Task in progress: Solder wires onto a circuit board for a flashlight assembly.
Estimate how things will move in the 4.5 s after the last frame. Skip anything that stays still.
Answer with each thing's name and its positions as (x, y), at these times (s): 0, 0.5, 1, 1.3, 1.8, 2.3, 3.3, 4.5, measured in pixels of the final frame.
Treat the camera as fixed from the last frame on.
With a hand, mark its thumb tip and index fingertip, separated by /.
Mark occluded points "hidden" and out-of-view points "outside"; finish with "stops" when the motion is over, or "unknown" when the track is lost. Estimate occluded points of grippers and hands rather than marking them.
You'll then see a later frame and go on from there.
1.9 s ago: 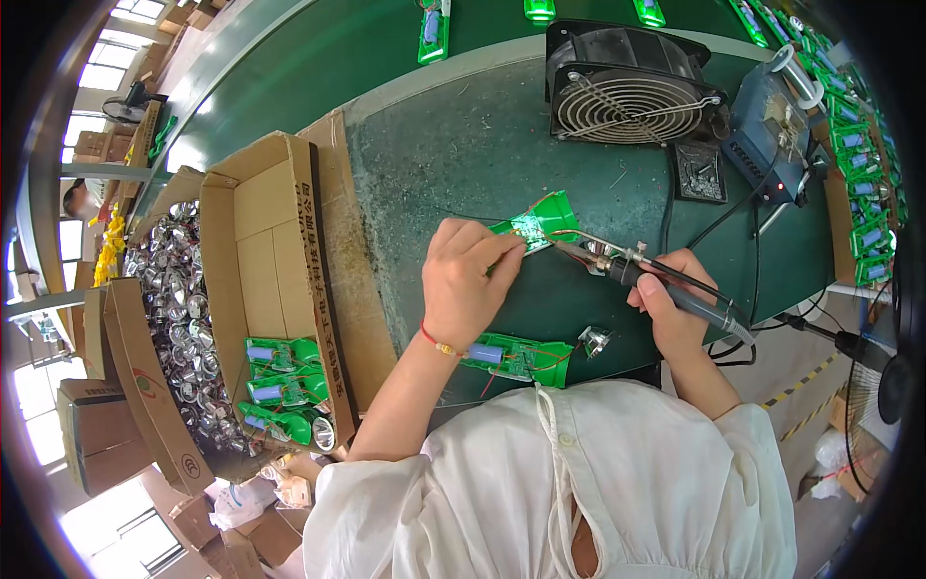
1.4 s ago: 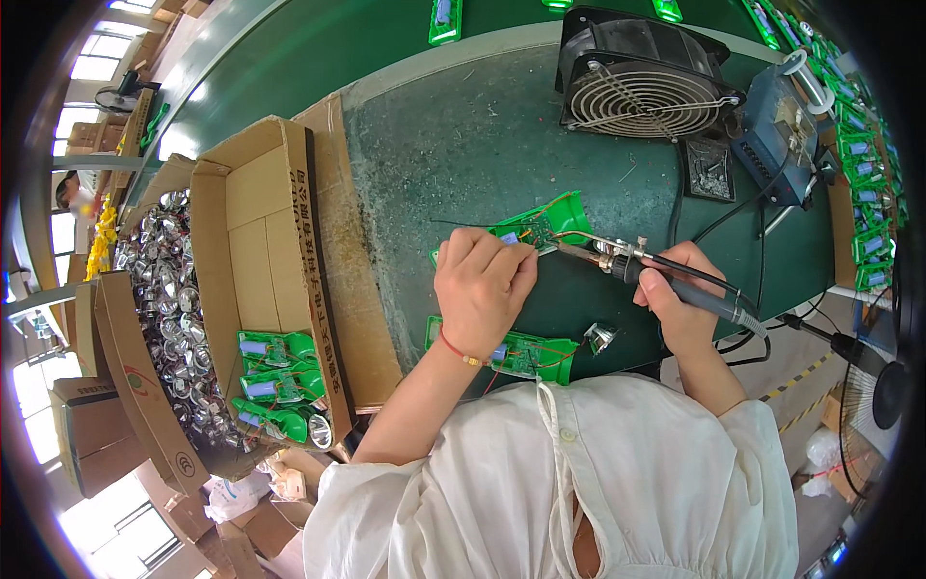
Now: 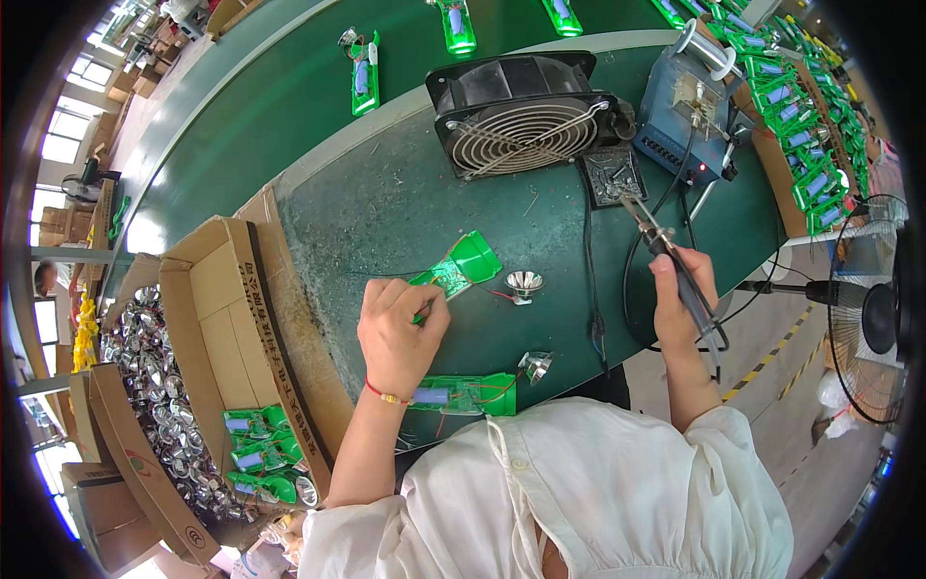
soldering iron with solder feeder: (674, 268) (629, 283) (639, 299) (624, 298) (618, 328) (600, 330) (586, 320) (568, 319)
green flashlight assembly with reflector: (446, 278) (298, 156) (276, 149) stops
green flashlight assembly with reflector: (460, 394) (460, 394) (460, 394) (452, 343) (453, 306) (443, 297) (444, 283) (449, 284)
left hand: (433, 300)/(436, 296) (297, 208)/(277, 187) (361, 289)/(363, 233) (417, 373)/(419, 328) (454, 331)/(457, 323) (445, 332)/(456, 317) (454, 318)/(457, 304) (448, 293)/(444, 292)
right hand: (661, 257)/(671, 248) (614, 277)/(622, 272) (622, 295)/(632, 288) (612, 295)/(619, 289) (607, 321)/(616, 312) (587, 331)/(598, 319) (576, 321)/(587, 310) (547, 314)/(560, 307)

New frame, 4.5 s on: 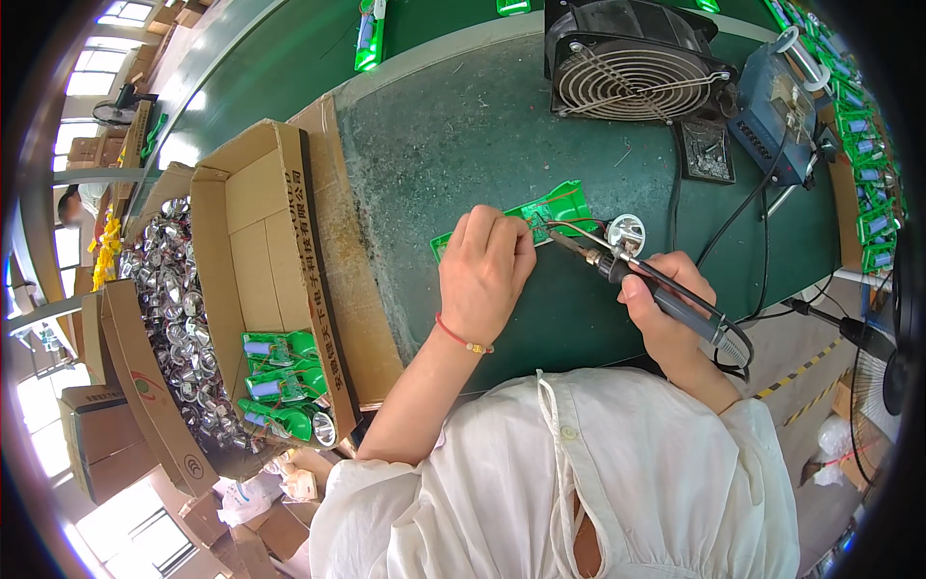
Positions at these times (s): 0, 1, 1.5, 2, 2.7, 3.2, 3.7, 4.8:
soldering iron with solder feeder: (644, 285) (655, 292) (674, 294) (671, 293) (647, 294) (641, 286) (649, 292) (693, 250)
green flashlight assembly with reflector: (524, 224) (518, 223) (521, 222) (492, 231) (506, 227) (509, 230) (510, 235) (488, 257)
left hand: (519, 234)/(517, 232) (516, 230)/(515, 229) (509, 228)/(506, 227) (394, 311)/(401, 279) (505, 242)/(504, 238) (510, 252)/(508, 249) (512, 254)/(512, 253) (234, 314)/(230, 308)
right hand: (625, 276)/(638, 271) (630, 286)/(644, 275) (664, 291)/(674, 281) (666, 292)/(673, 282) (629, 290)/(640, 279) (623, 276)/(634, 269) (631, 288)/(641, 276) (697, 244)/(696, 238)

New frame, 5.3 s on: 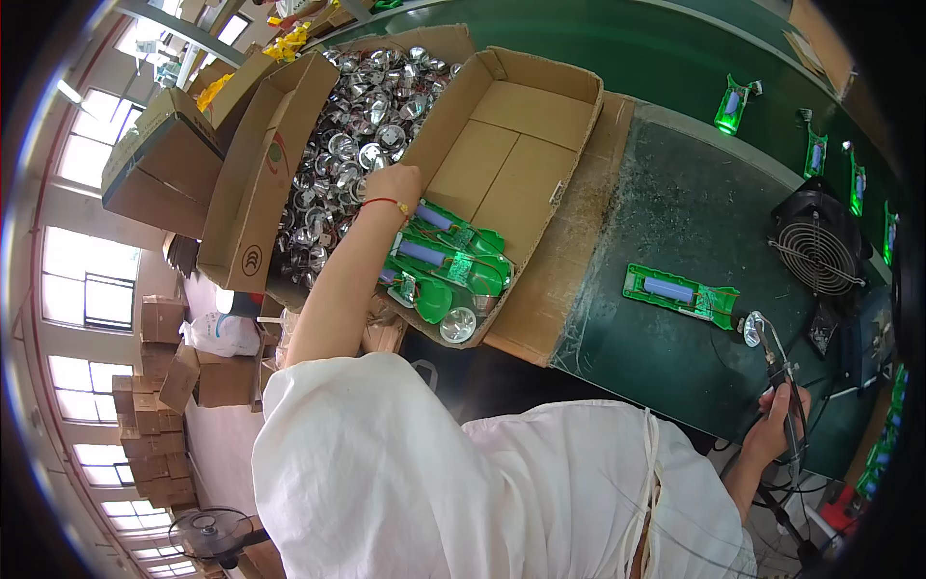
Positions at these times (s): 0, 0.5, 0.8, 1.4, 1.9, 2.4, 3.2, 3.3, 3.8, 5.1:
green flashlight assembly with reflector: (680, 294) (680, 294) (680, 294) (680, 294) (680, 294) (680, 294) (680, 294) (680, 294) (680, 294) (670, 275)
small white strip: hidden hidden (435, 170) (497, 162) (477, 178) hidden hidden hidden hidden hidden
left hand: (412, 195)/(404, 188) (410, 188)/(405, 189) (431, 164)/(428, 163) (485, 142)/(472, 144) (479, 162)/(473, 160) (409, 191)/(408, 188) (407, 199)/(412, 197) (408, 196)/(413, 194) (407, 196)/(408, 193) (634, 284)/(649, 249)
right hand: (786, 383)/(786, 380) (787, 390)/(786, 389) (790, 390)/(789, 388) (794, 393)/(793, 392) (796, 398)/(796, 395) (803, 386)/(800, 383) (801, 403)/(799, 399) (801, 403)/(799, 399) (800, 402)/(799, 399) (780, 394)/(782, 394)

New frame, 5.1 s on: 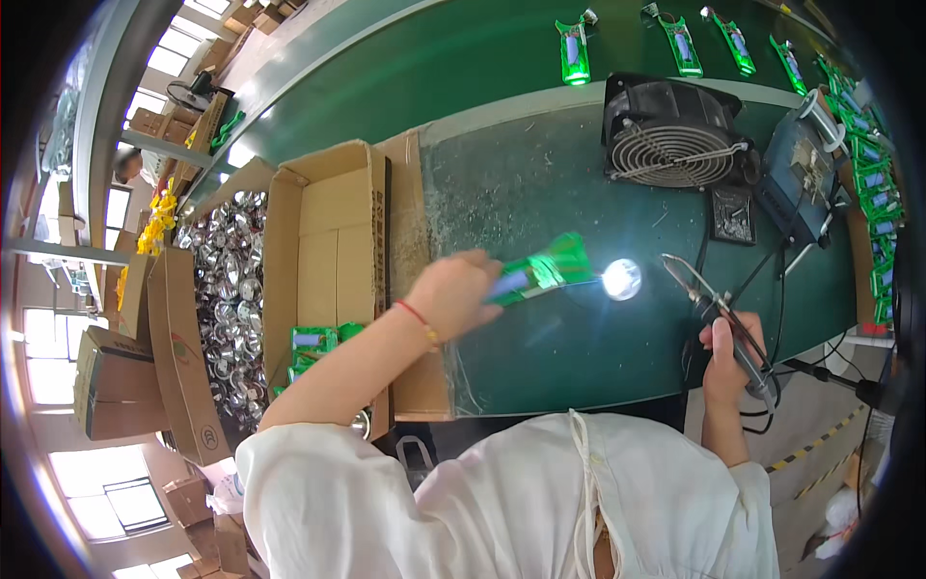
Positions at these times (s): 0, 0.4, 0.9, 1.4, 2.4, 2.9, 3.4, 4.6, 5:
soldering iron with solder feeder: (728, 327) (693, 325) (712, 301) (707, 293) (718, 290) (763, 335) (732, 335) (701, 328) (672, 318)
green flashlight assembly with reflector: (532, 275) (460, 68) (494, 65) stops
green flashlight assembly with reflector: (342, 332) (342, 332) (342, 332) (342, 332) (456, 258) (583, 267) (583, 267) (572, 265) (567, 266)
green flashlight assembly with reflector: (342, 369) (342, 369) (342, 369) (351, 372) (409, 328) (550, 317) (558, 339) (564, 345) (564, 345)
left hand: (496, 309)/(495, 267) (466, 93)/(438, 83) (269, 271)/(265, 264) (343, 418)/(334, 357) (443, 325)/(426, 266) (559, 308)/(551, 253) (530, 351)/(535, 339) (559, 274)/(565, 264) (561, 278)/(559, 274)
right hand: (720, 316)/(723, 314) (687, 326)/(696, 320) (707, 301)/(707, 294) (705, 290)/(703, 284) (725, 291)/(721, 285) (771, 339)/(767, 330) (737, 333)/(737, 323) (698, 325)/(702, 315) (656, 322)/(670, 300)

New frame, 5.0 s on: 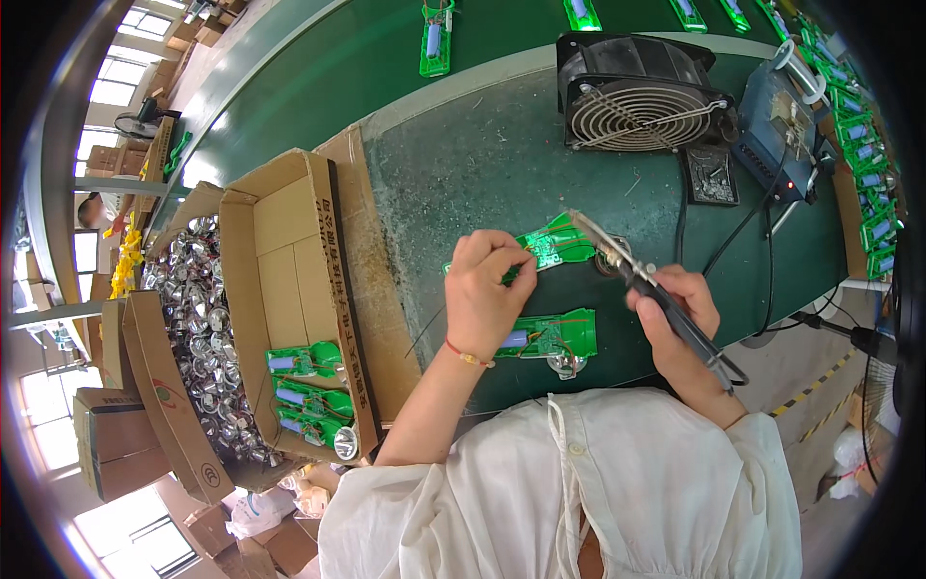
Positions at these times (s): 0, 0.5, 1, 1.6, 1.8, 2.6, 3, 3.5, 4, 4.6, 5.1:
soldering iron with solder feeder: (654, 294) (645, 293) (645, 293) (745, 277) (733, 283) (664, 309) (658, 297) (654, 295) (653, 298) (690, 274) (703, 292)
green flashlight assembly with reflector: (532, 249) (528, 246) (531, 244) (536, 249) (532, 249) (527, 250) (530, 248) (533, 249) (534, 252) (525, 253) (357, 70)
left hand: (528, 260)/(526, 256) (529, 258)/(528, 257) (529, 258)/(528, 258) (532, 260)/(531, 263) (528, 260)/(528, 260) (509, 257)/(510, 244) (527, 265)/(528, 261) (530, 273)/(530, 273) (530, 270)/(529, 271) (486, 291)/(490, 228) (366, 99)/(341, 100)
right hand: (637, 300)/(650, 274) (629, 289)/(637, 284) (633, 287)/(640, 281) (744, 277)/(758, 261) (731, 291)/(740, 273) (651, 314)/(660, 297) (643, 293)/(653, 283) (640, 291)/(650, 284) (641, 289)/(650, 285) (689, 270)/(691, 266) (691, 281)/(698, 276)

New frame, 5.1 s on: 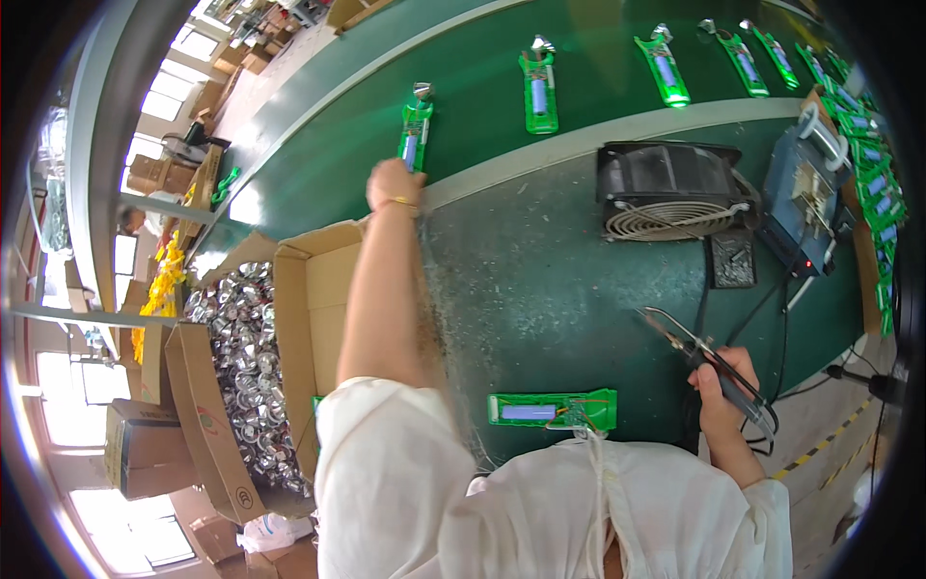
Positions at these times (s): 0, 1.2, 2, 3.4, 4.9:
soldering iron with solder feeder: (716, 372) (693, 397) (682, 402) (682, 391) (693, 395)
green flashlight assembly with reflector: (414, 138) (443, 162) stops
green flashlight assembly with reflector: (551, 411) (587, 359) stops
left hand: (421, 166)/(397, 163) (586, 338)/(571, 329) (573, 358)/(575, 347) (573, 354)/(571, 354) (573, 352)/(568, 346)
right hand: (706, 363)/(714, 357) (688, 395)/(697, 384) (674, 401)/(684, 390) (675, 389)/(683, 379) (692, 391)/(697, 383)

